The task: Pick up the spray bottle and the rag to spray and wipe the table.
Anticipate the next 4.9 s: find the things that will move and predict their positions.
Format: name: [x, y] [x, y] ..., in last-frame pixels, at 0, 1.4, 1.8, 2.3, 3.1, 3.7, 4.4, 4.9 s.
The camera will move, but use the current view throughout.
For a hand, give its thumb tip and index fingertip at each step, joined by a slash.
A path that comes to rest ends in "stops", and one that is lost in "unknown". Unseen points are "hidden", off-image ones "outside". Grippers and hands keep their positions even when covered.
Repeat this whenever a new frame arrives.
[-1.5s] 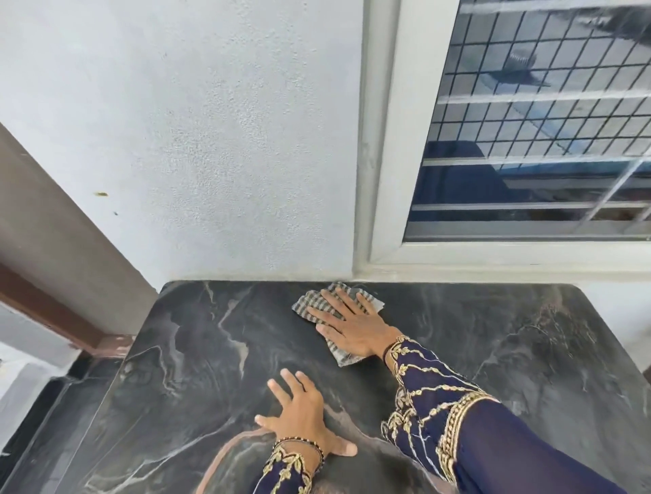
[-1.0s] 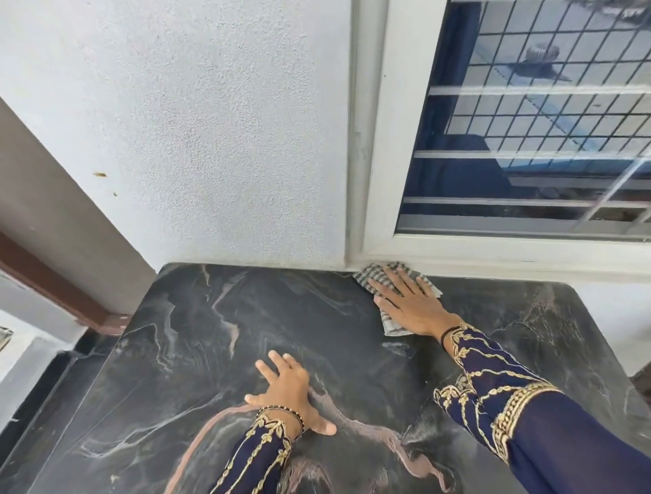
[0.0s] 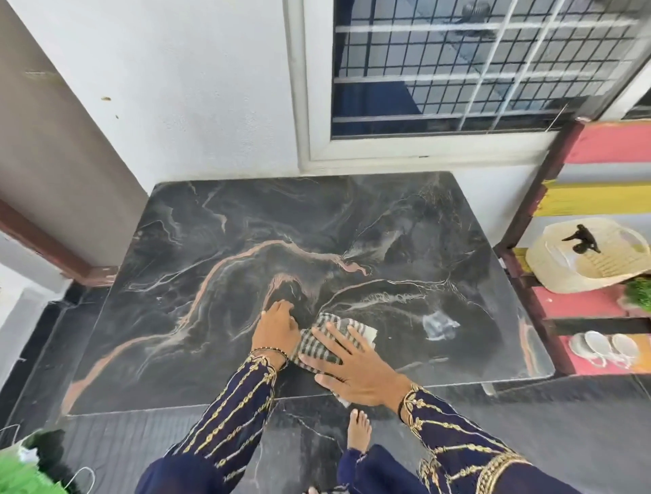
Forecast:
checkered rag: [334, 348] [350, 189] [375, 184] [378, 221] [411, 367] [434, 303] [402, 202] [404, 186]
left hand: [289, 321]/[292, 308] [361, 249]/[328, 214] [362, 247]/[329, 212] [359, 245]/[332, 219] [361, 327]/[359, 313] [396, 289]/[394, 274] [415, 249]/[373, 211] [414, 250]/[373, 211]
right hand: [320, 372]/[304, 352] [341, 192]/[332, 182] [365, 188]/[357, 176] [368, 229]/[359, 213] [406, 390]/[387, 364] [426, 315]/[406, 298] [397, 209]/[385, 197] [396, 190]/[385, 179]

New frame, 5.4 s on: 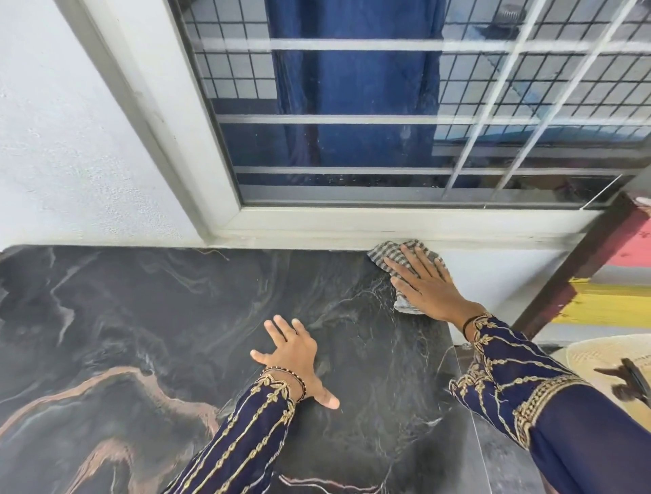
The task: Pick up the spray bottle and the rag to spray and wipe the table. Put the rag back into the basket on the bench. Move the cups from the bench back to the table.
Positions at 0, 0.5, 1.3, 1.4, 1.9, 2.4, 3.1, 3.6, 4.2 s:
checkered rag: [409, 273] [401, 332] outside outside outside [419, 384] [549, 379] outside [639, 410]
left hand: [337, 407]/[293, 320] [339, 402]/[300, 333] outside outside outside [413, 437]/[407, 397] [552, 433]/[548, 418] [612, 461]/[607, 458] outside
right hand: [395, 278]/[387, 257] [386, 354]/[375, 325] outside outside outside [435, 418]/[411, 388] [600, 394]/[579, 360] outside outside

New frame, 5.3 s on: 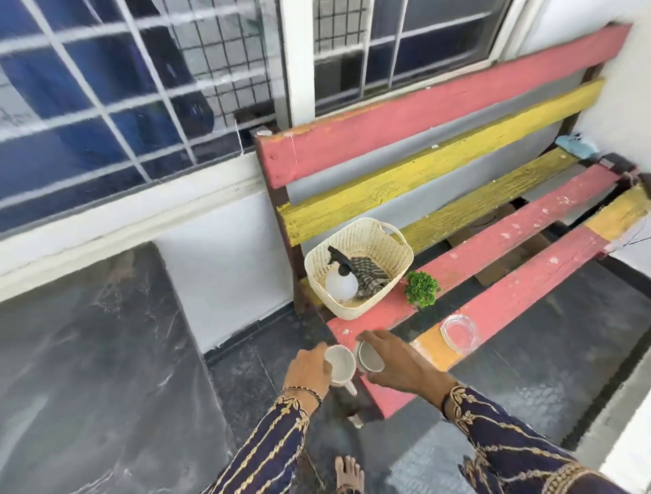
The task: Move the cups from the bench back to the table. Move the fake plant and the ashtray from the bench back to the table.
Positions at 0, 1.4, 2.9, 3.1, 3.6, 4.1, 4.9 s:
white cup: [339, 366] outside hidden hidden hidden hidden outside
white cup: [370, 356] outside outside stops
small green fake plant: [420, 289] [420, 289] [420, 289] [420, 289] [424, 286] [415, 316] [113, 448]
clear glass ashtray: [460, 333] [460, 333] [460, 333] [460, 333] [454, 329] [447, 333] [173, 443]
left hand: [324, 359]/[325, 350] outside [346, 381]/[338, 374] [393, 343]/[389, 332] [420, 302]/[430, 277] [406, 308]/[408, 300] [47, 482]/[56, 431]
right hand: [367, 377]/[359, 335] outside [385, 385]/[390, 363] [427, 347]/[432, 332] [443, 347]/[443, 315] [444, 355]/[434, 320] outside/[143, 415]

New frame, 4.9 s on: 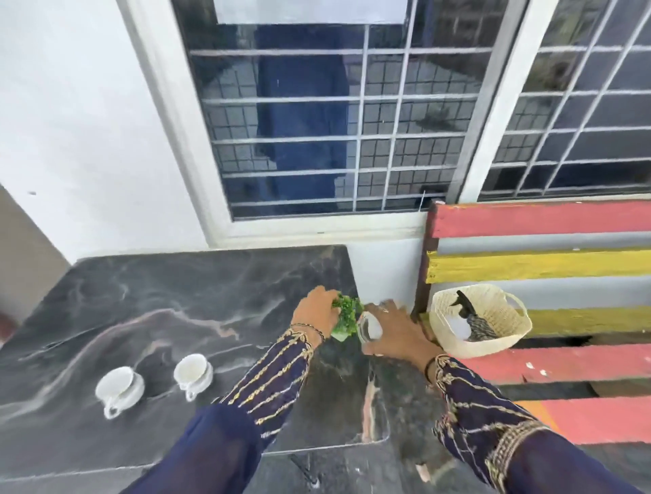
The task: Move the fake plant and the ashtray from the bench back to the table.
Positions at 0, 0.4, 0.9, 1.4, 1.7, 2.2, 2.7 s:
small green fake plant: [345, 317] [249, 286] [224, 264] [201, 259] [163, 262] [110, 262] [105, 259]
clear glass ashtray: [371, 328] [292, 294] [294, 270] [300, 271] stops
left hand: [337, 307]/[337, 293] [242, 281]/[243, 272] [217, 262]/[217, 259] [196, 255]/[196, 252] [153, 256]/[154, 252] [103, 259]/[105, 254] [101, 263]/[107, 248]
right hand: [362, 352]/[361, 309] [282, 313]/[293, 275] [281, 281]/[298, 254] [236, 271]/[248, 251] [173, 279]/[182, 262] [114, 275]/[128, 262] [123, 278]/[144, 264]

